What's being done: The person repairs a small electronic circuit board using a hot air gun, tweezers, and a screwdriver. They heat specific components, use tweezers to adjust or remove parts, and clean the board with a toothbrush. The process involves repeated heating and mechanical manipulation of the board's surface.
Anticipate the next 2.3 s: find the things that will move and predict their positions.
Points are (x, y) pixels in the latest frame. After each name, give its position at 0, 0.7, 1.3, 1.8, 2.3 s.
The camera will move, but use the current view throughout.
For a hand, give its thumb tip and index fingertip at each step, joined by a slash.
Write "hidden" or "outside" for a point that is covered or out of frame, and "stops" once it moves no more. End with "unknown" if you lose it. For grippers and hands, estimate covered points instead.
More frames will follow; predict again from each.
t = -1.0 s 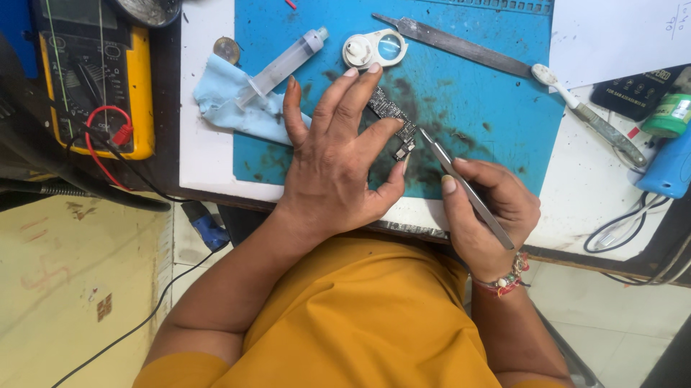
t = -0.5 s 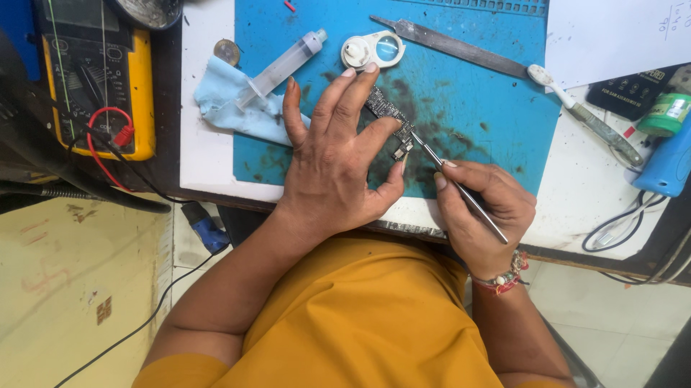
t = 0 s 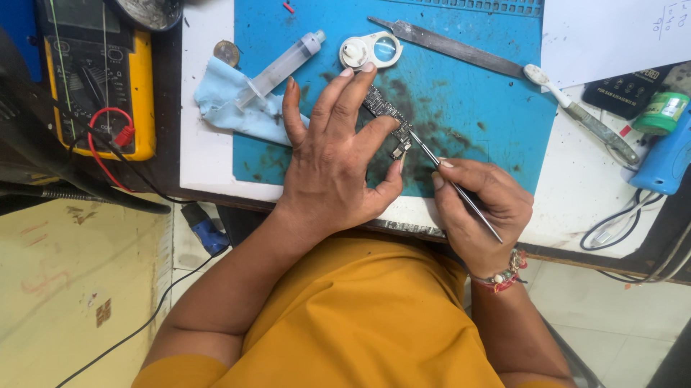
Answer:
metal tweezers: (457, 188) (458, 185) (460, 182) (456, 190) (510, 158)
right hand: (440, 179)/(444, 165) (443, 177)/(446, 165) (445, 175)/(448, 161) (442, 180)/(446, 166) (485, 152)/(505, 128)

